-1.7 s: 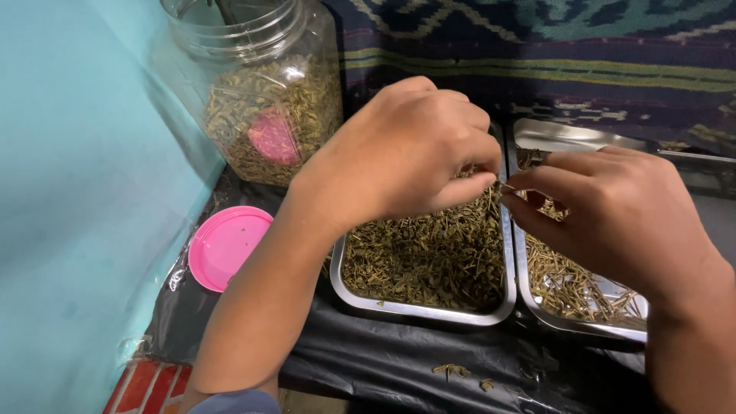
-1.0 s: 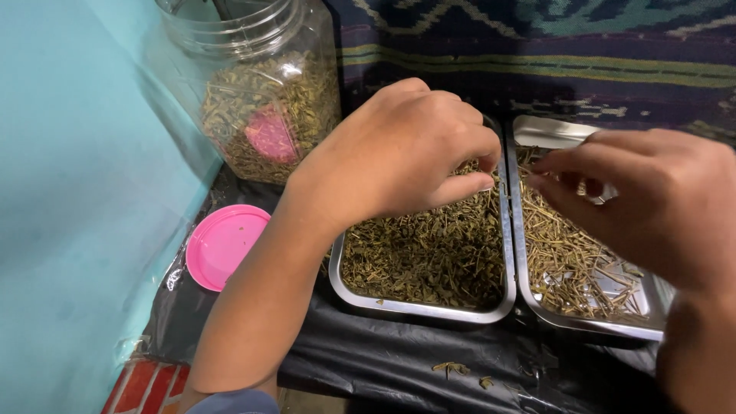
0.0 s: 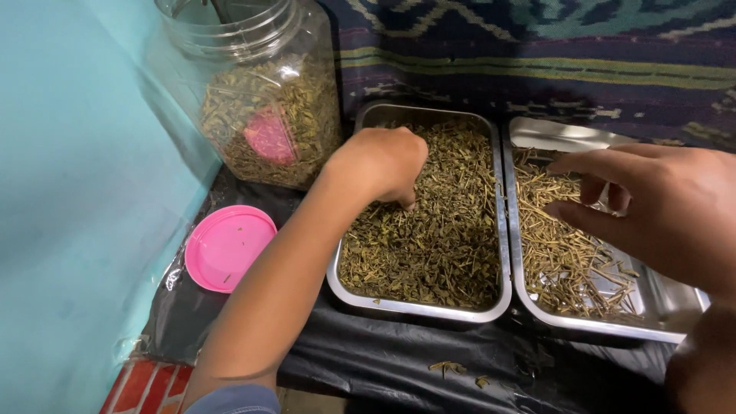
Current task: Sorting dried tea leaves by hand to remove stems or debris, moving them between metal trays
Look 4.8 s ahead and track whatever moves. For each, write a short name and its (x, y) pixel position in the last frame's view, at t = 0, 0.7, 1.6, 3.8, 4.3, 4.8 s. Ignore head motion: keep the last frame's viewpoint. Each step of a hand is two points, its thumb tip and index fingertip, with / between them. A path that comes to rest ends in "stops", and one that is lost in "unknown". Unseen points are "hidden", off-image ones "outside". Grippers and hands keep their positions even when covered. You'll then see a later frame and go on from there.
left hand: (414, 214)/(396, 186) (428, 198)/(441, 176) (394, 196)/(393, 182) (277, 1)/(257, 20) (289, 48)/(273, 60) unknown
right hand: (552, 213)/(549, 170) (524, 229)/(520, 178) (516, 241)/(509, 187) (507, 244)/(497, 197) stops

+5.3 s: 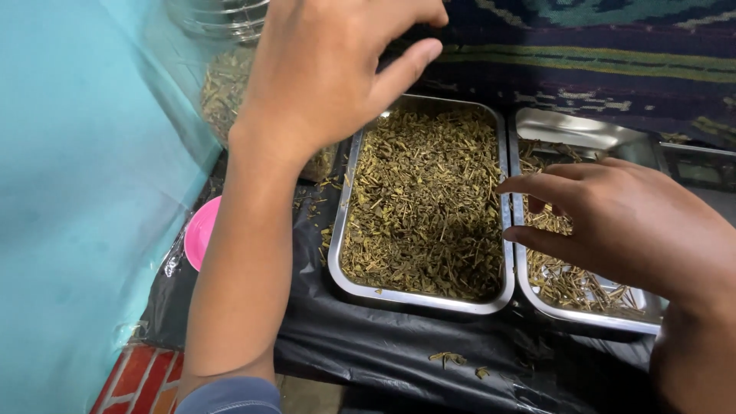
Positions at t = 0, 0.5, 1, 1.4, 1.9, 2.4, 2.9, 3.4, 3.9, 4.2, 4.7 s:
left hand: (435, 44)/(432, 30) (456, 94)/(449, 82) (462, 111)/(457, 95) (459, 116)/(454, 99) (459, 116)/(454, 99) (459, 120)/(453, 102) (459, 120)/(453, 104) (460, 123)/(456, 104) (462, 125)/(456, 110) (460, 125)/(455, 106) (458, 120)/(452, 103)
right hand: (512, 241)/(503, 190) (500, 245)/(487, 197) (487, 250)/(477, 203) (465, 256)/(452, 215) (456, 260)/(442, 217) (454, 260)/(434, 209) (459, 260)/(439, 206) (460, 261)/(439, 208) (460, 259)/(442, 208) (463, 255)/(448, 206) (526, 200)/(536, 154)

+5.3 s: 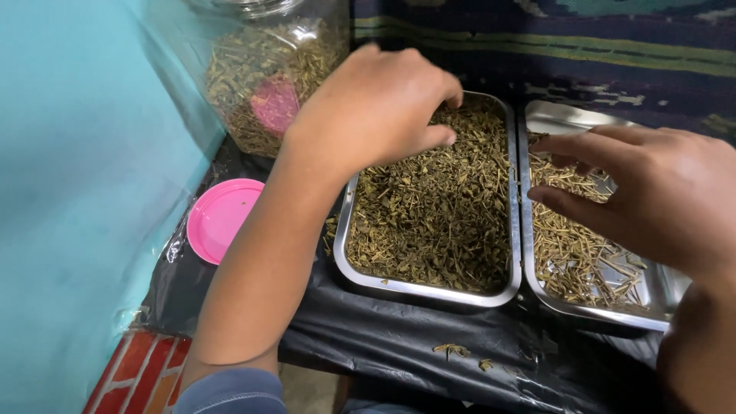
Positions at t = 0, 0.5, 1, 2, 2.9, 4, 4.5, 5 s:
curled dried tea leaf: hidden hidden hidden hidden hidden hidden (491, 166) (518, 154)
left hand: (451, 144)/(455, 99) (435, 143)/(437, 90) (442, 155)/(441, 113) (430, 148)/(417, 136) (467, 124)/(463, 48) (440, 128)/(440, 66) (482, 177)/(454, 173) (511, 180)/(496, 147)
right hand: (533, 194)/(542, 151) (521, 214)/(517, 167) (526, 216)/(515, 167) (528, 214)/(515, 167) (492, 230)/(478, 191) (432, 206)/(429, 192) (491, 179)/(495, 162) (526, 167)/(511, 160)

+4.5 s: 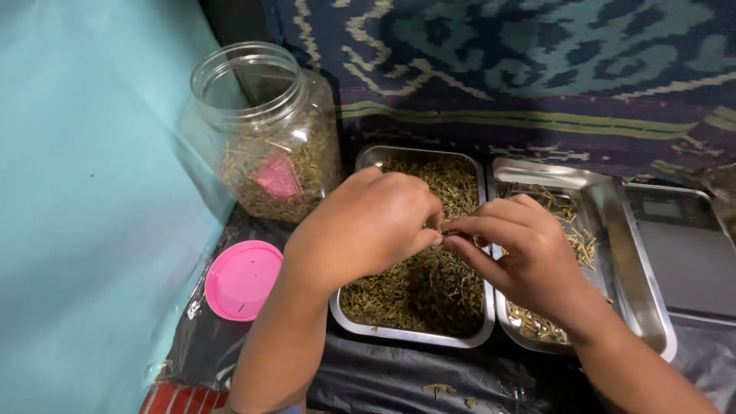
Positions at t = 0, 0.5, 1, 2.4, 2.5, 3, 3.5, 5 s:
curled dried tea leaf: (446, 232) (467, 222) (474, 211) (482, 216) (482, 217) (428, 176) (366, 130) hidden
left hand: (440, 242)/(419, 238) (462, 243)/(449, 217) (462, 225)/(442, 216) (479, 220)/(468, 213) (480, 219)/(463, 217) (464, 207)/(451, 215) (369, 132)/(363, 132) (269, 66)/(268, 72)
right hand: (448, 243)/(449, 229) (474, 232)/(463, 226) (484, 216)/(473, 232) (489, 221)/(479, 231) (489, 222)/(476, 230) (484, 226)/(471, 223) (466, 246)/(457, 237) (452, 265)/(441, 257)

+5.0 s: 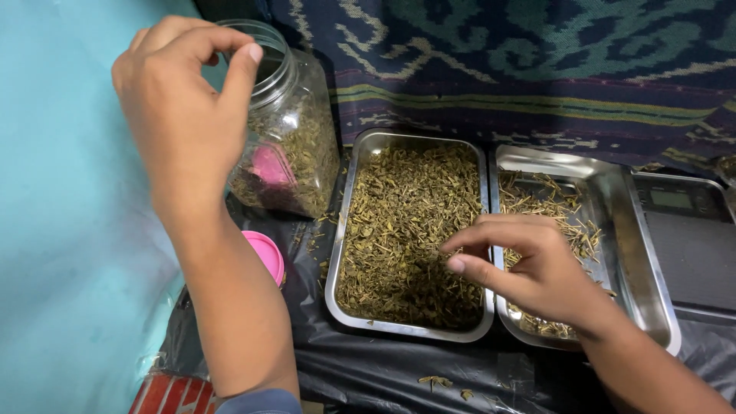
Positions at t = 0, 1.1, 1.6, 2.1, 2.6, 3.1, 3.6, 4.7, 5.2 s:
left hand: (251, 48)/(252, 54) (403, 140)/(391, 131) (399, 184)/(386, 140) (409, 191)/(404, 149) (418, 195)/(394, 191) (440, 212)/(421, 218) (432, 196)/(423, 208) (423, 198)/(424, 168) (426, 214)/(422, 196)
right hand: (450, 264)/(438, 255) (463, 265)/(464, 237) (449, 285)/(447, 250) (407, 265)/(402, 219) (418, 239)/(414, 225) (449, 221)/(457, 206) (455, 215)/(459, 201) (553, 180)/(561, 162) (500, 212)/(509, 180)

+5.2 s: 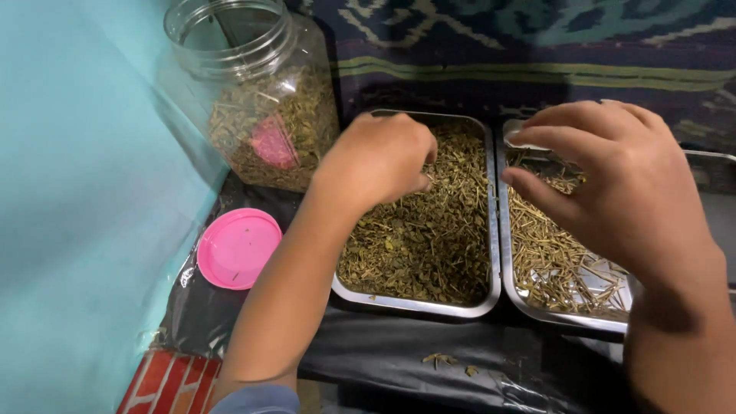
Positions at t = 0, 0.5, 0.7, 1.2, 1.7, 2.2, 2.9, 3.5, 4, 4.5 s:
small dried tea leaf: hidden hidden hidden hidden hidden hidden hidden hidden (374, 123) (211, 16)
left hand: (430, 185)/(425, 167) (397, 179)/(406, 193) (408, 167)/(410, 182) (459, 167)/(461, 150) (431, 191)/(440, 171) (397, 164)/(393, 158) (381, 186)/(368, 176) (360, 190)/(358, 192) (367, 116)/(364, 111) (195, 14)/(208, 18)
right hand: (508, 175)/(518, 140) (513, 182)/(527, 150) (518, 179)/(531, 148) (476, 188)/(486, 165) (490, 176)/(500, 153) (493, 175)/(505, 150) (444, 250)/(437, 210) (455, 254)/(445, 207) (459, 251)/(455, 206) (472, 243)/(464, 194)

